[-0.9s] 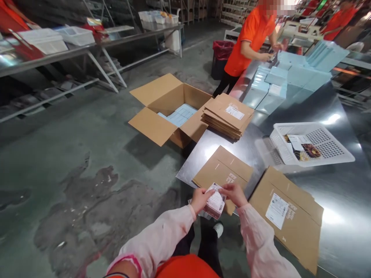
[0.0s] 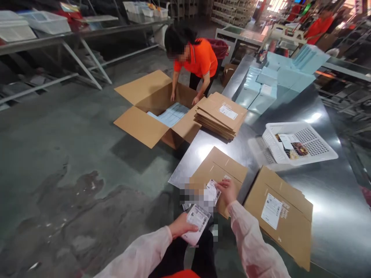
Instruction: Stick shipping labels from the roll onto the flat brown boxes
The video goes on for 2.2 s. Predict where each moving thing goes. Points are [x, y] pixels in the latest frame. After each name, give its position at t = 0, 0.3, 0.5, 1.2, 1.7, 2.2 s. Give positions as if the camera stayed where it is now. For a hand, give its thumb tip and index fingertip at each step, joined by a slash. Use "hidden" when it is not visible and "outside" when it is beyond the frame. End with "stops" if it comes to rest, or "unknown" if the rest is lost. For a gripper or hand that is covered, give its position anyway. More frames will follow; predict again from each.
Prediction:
strip of white shipping labels: [196, 222] [196, 216] [187, 227] [193, 201] [192, 200] [199, 205]
small flat brown box: [218, 178] [218, 178] [218, 178] [222, 177] [225, 178] [278, 206]
white shipping label: [212, 192] [213, 180] [210, 183] [214, 181] [216, 179] [269, 205]
left hand: [200, 230]/[202, 222] [194, 231]/[195, 227] [184, 240]/[187, 236] [193, 215]/[193, 211] [193, 216]/[193, 211] [200, 218]/[201, 213]
right hand: [216, 183]/[217, 184] [217, 173]/[226, 167] [206, 183]/[207, 173] [219, 193]/[237, 190] [237, 186]/[242, 186] [245, 197]/[250, 191]

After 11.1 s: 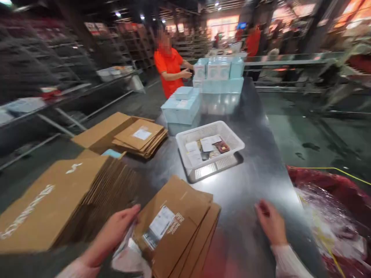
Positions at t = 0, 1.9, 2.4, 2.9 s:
strip of white shipping labels: [128, 253] outside outside outside
flat brown sbeauty box: [49, 201] [49, 201] [27, 192] outside
left hand: [142, 208]/[139, 226] outside outside outside
right hand: [253, 205]/[255, 200] outside/[9, 204] [41, 214]/[78, 193] outside/[25, 268]

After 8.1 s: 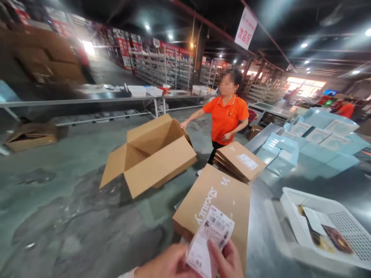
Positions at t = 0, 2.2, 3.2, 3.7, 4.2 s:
strip of white shipping labels: [209, 241] outside [204, 252] [175, 268] [197, 234]
flat brown sbeauty box: hidden [215, 232] [215, 232] [215, 232] [246, 248]
white shipping label: hidden hidden [209, 212] [217, 231] [236, 241]
left hand: [198, 271]/[200, 252] outside outside/[204, 277] [178, 249]/[184, 242] [201, 213]/[202, 211]
right hand: [208, 245]/[203, 239] outside [221, 201]/[225, 201] [192, 262]/[189, 236] unknown

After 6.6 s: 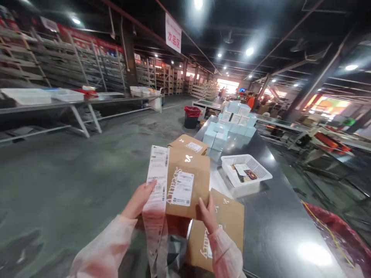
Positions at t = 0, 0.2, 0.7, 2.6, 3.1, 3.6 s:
strip of white shipping labels: [157, 185] [156, 192] [163, 232] hidden [156, 201] [170, 216]
flat brown sbeauty box: [184, 182] [217, 202] [224, 223] [224, 223] [224, 223] hidden
flat brown sbeauty box: hidden [179, 191] [179, 191] [179, 191] [172, 187] [226, 233]
white shipping label: [183, 188] [220, 210] [228, 232] [228, 232] [228, 232] hidden
left hand: [158, 180]/[162, 182] [159, 197]/[163, 198] [164, 224]/[163, 225] unknown
right hand: [200, 197]/[206, 189] [240, 218]/[245, 210] [155, 251]/[160, 229] [166, 197]/[168, 185] unknown

